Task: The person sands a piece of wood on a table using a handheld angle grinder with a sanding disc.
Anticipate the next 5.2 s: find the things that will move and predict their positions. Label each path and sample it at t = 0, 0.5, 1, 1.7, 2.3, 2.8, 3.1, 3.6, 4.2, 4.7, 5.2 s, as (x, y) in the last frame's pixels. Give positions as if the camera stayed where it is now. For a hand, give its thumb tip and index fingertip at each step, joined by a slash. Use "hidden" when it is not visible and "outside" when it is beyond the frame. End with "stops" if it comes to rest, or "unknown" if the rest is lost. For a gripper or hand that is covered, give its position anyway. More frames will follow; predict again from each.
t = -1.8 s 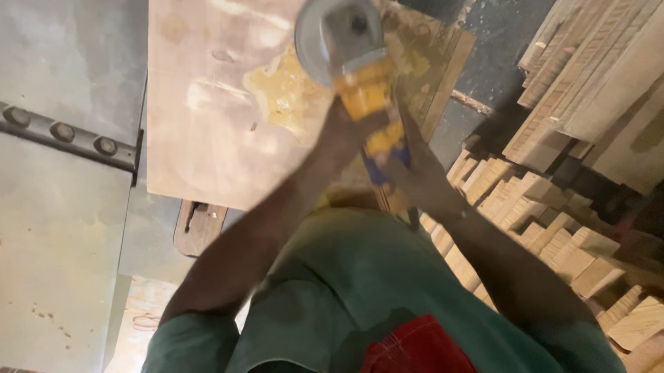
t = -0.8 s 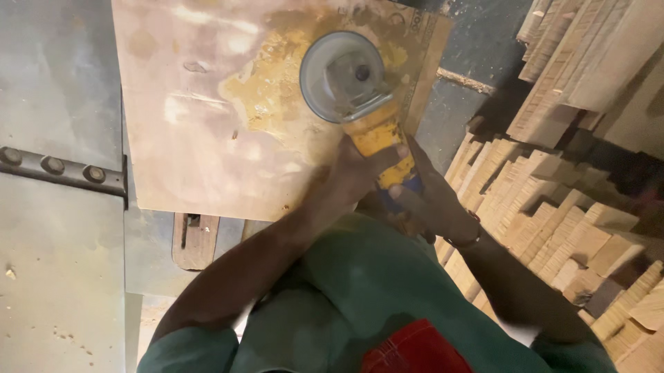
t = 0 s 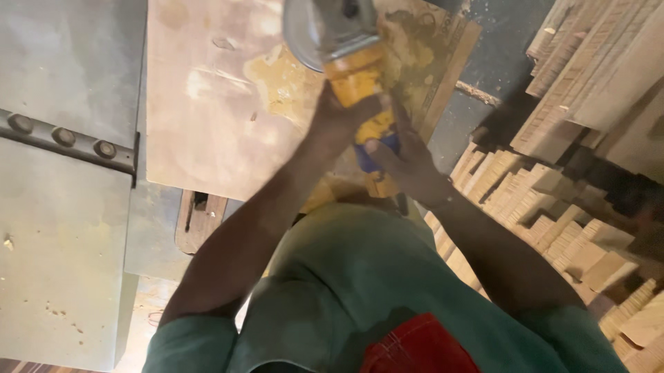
yellow angle grinder with sanding disc: (356, 83) (203, 158) (165, 179) (184, 120) (180, 78) (215, 59) (222, 42) (206, 77) (243, 16) (274, 34) (247, 25)
plywood board with yellow patch: (290, 88) (290, 88) (264, 72) (210, 102) stops
left hand: (385, 99)/(378, 74) (219, 171)/(215, 134) (184, 191)/(175, 152) (204, 124)/(192, 97) (204, 82)/(198, 58) (245, 61)/(235, 41) (251, 48)/(234, 24) (235, 71)/(226, 50) (275, 29)/(266, 8) (310, 38)/(295, 15) (273, 33)/(264, 18)
right hand: (368, 142)/(387, 87) (424, 102)/(455, 79) outside (236, 166)/(219, 90) (239, 139)/(233, 55) (263, 128)/(265, 42) (262, 121)/(269, 33) (264, 135)/(258, 51) (292, 100)/(301, 12) (310, 111)/(318, 25) (289, 100)/(290, 22)

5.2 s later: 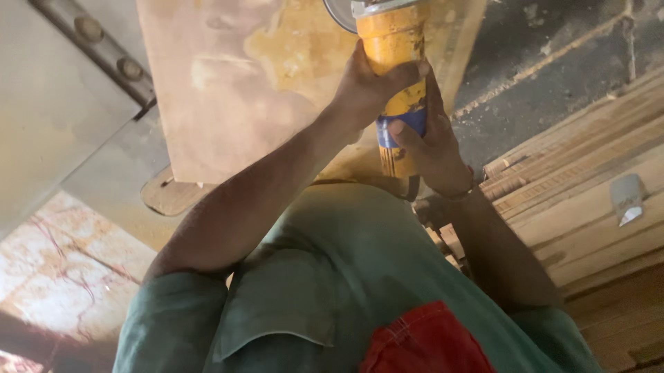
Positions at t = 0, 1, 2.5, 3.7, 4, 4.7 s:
yellow angle grinder with sanding disc: (393, 47) (310, 81) (321, 86) (353, 87) (387, 105) (370, 95)
left hand: (418, 72)/(404, 49) (344, 98)/(337, 74) (354, 96)/(343, 73) (385, 103)/(384, 84) (414, 121)/(410, 91) (402, 108)/(398, 94)
right hand: (391, 129)/(420, 66) (344, 152)/(359, 79) (353, 152)/(368, 80) (372, 157)/(395, 81) (400, 171)/(420, 102) (393, 165)/(409, 93)

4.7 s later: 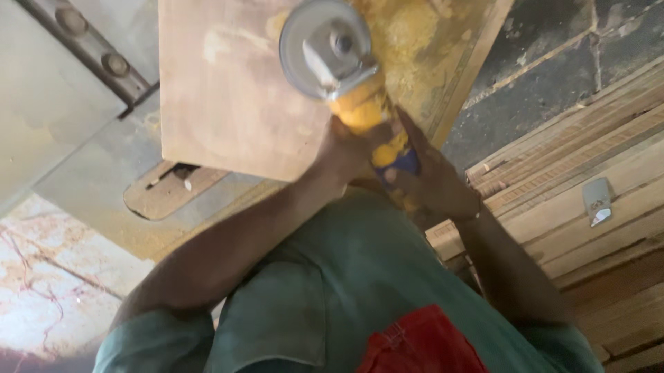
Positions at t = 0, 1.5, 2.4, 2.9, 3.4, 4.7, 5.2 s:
yellow angle grinder with sanding disc: (363, 110) (334, 110) (347, 116) (358, 129) (360, 98) (303, 86) (359, 131)
left hand: (395, 123)/(390, 109) (366, 125)/(362, 109) (378, 135)/(373, 120) (389, 142)/(384, 125) (388, 118)/(381, 100) (337, 103)/(330, 80) (390, 146)/(385, 130)
right hand: (386, 178)/(401, 108) (366, 171)/(374, 103) (377, 180)/(388, 114) (383, 191)/(395, 124) (380, 168)/(394, 104) (335, 156)/(349, 88) (383, 193)/(396, 129)

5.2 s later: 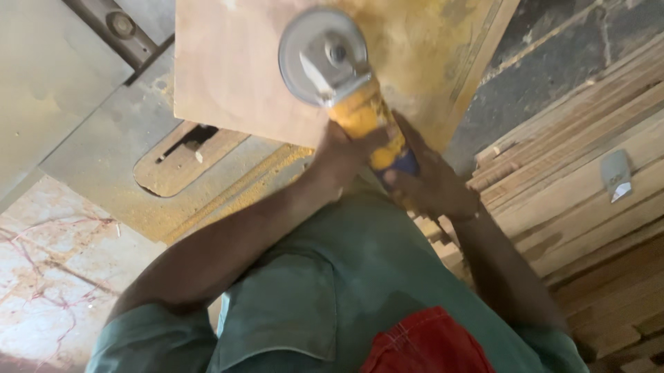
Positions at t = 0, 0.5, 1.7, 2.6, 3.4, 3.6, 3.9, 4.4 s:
yellow angle grinder with sanding disc: (359, 114) (355, 109) (350, 104) (390, 120) (392, 137) (393, 130) (386, 128) (364, 110)
left hand: (392, 127)/(386, 111) (385, 130)/(379, 114) (381, 123)/(376, 106) (417, 146)/(410, 127) (426, 156)/(418, 130) (424, 154)/(418, 134) (419, 147)/(412, 132) (398, 129)/(390, 110)
right hand: (387, 176)/(397, 110) (380, 176)/(394, 112) (373, 171)/(390, 109) (403, 189)/(418, 132) (407, 198)/(422, 138) (411, 191)/(426, 132) (406, 189)/(419, 127) (381, 177)/(401, 118)

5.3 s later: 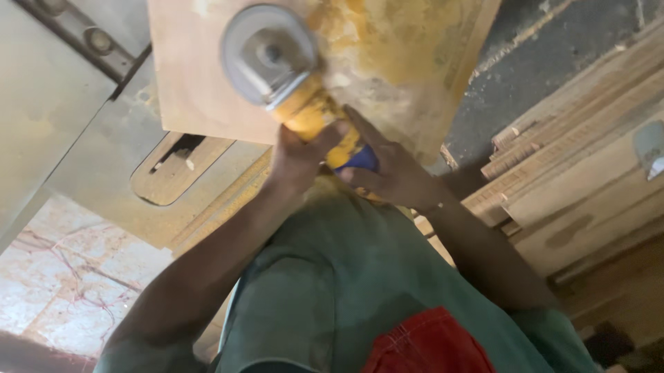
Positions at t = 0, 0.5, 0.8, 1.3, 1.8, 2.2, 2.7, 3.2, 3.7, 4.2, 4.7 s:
yellow angle grinder with sanding disc: (308, 112) (350, 134) (363, 152) (376, 137) (361, 104) (262, 30) (319, 74) (355, 110) (307, 32) (449, 148) (509, 133)
left hand: (342, 128)/(336, 109) (386, 147)/(380, 131) (396, 164)/(389, 145) (404, 156)/(398, 139) (389, 118)/(382, 100) (295, 39)/(290, 26) (356, 89)/(345, 74) (385, 124)/(378, 107) (282, 13)/(285, 8) (473, 186)/(461, 156) (452, 209)/(447, 152)
right hand: (348, 177)/(358, 111) (382, 196)/(390, 130) (390, 203)/(399, 135) (393, 200)/(406, 151) (384, 168)/(396, 104) (298, 109)/(309, 31) (357, 149)/(366, 85) (383, 170)/(385, 106) (304, 62)/outside (454, 213)/(458, 173) (479, 196)/(499, 151)

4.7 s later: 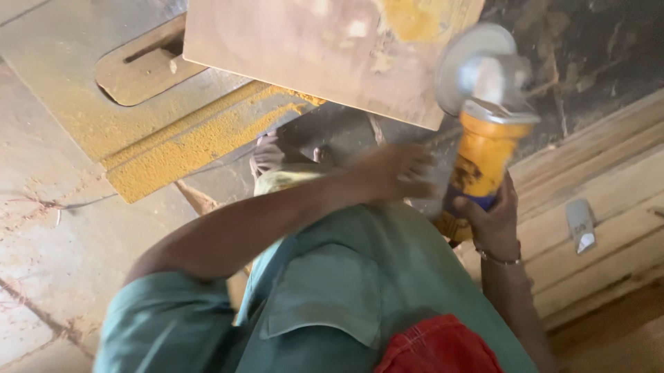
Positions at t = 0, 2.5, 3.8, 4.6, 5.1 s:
yellow angle grinder with sanding disc: (485, 145) (543, 139) outside (265, 36) (283, 39)
plywood board with yellow patch: (332, 44) (330, 87) (303, 36) stops
left hand: (435, 193)/(434, 153) outside outside (284, 47)/(281, 38) (303, 47)/(301, 46)
right hand: (456, 196)/(475, 162) (506, 186)/(505, 165) (270, 43)/outside (419, 70)/outside (415, 119)/(401, 58)

